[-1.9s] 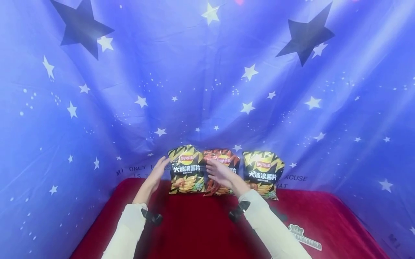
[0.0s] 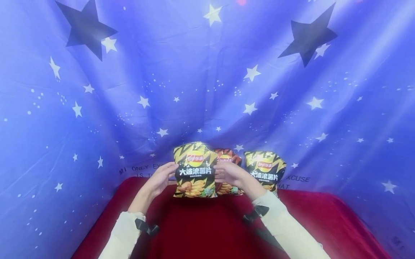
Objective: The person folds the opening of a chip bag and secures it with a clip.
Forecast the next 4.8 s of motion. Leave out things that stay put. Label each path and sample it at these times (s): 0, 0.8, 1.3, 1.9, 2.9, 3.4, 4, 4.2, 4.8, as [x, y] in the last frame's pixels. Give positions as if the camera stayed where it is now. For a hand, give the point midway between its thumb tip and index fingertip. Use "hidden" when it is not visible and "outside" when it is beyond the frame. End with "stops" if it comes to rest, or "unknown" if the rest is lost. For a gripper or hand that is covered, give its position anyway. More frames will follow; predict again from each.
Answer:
yellow and black chip bag: [195, 170] [214, 205] [214, 205] [216, 206] [215, 206] [215, 203] stops
left hand: [185, 166] [203, 198] [200, 192] [217, 174] [226, 181] [226, 178] stops
right hand: [221, 167] [239, 202] [240, 201] [242, 194] [235, 191] [235, 190] [238, 189] stops

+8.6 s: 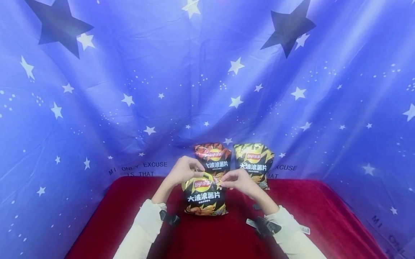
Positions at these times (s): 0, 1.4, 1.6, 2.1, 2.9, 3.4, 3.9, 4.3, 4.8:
right hand: [226, 184] [227, 183] [227, 184] [239, 185] [265, 216] [266, 221] stops

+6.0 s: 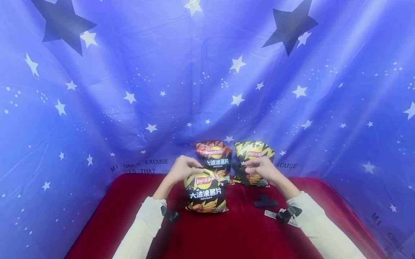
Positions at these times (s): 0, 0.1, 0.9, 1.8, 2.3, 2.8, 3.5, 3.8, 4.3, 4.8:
plain metal bulldog clip: [241, 173] [239, 172] [232, 171] [223, 172] [218, 171] [216, 171] stops
right hand: [250, 168] [249, 168] [240, 166] [231, 166] [226, 166] [224, 165] [223, 166] stops

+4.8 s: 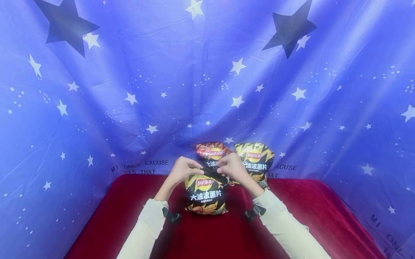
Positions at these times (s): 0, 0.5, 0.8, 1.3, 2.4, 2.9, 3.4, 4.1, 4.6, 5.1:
left hand: [209, 171] [209, 171] [209, 171] [209, 172] [210, 173] [210, 173] [208, 172] [191, 172] [196, 182] [195, 180]
right hand: [222, 169] [223, 169] [222, 169] [222, 170] [222, 171] [222, 172] [226, 177] [229, 180] stops

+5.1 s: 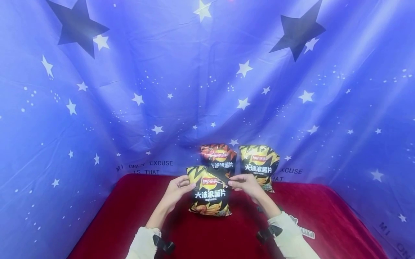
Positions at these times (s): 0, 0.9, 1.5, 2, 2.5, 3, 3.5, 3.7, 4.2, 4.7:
yellow and black chip bag: [209, 191] [195, 174] [181, 167] stops
plain metal bulldog clip: [218, 173] [204, 157] [189, 150] [185, 151] stops
left hand: [199, 181] [184, 164] [170, 155] [167, 157] [168, 158] [168, 161] [169, 161] [167, 161] [183, 155] [208, 163]
right hand: [234, 182] [221, 165] [204, 158] [199, 160] [199, 161] [200, 161] [203, 160] [209, 157] [236, 153] [240, 159]

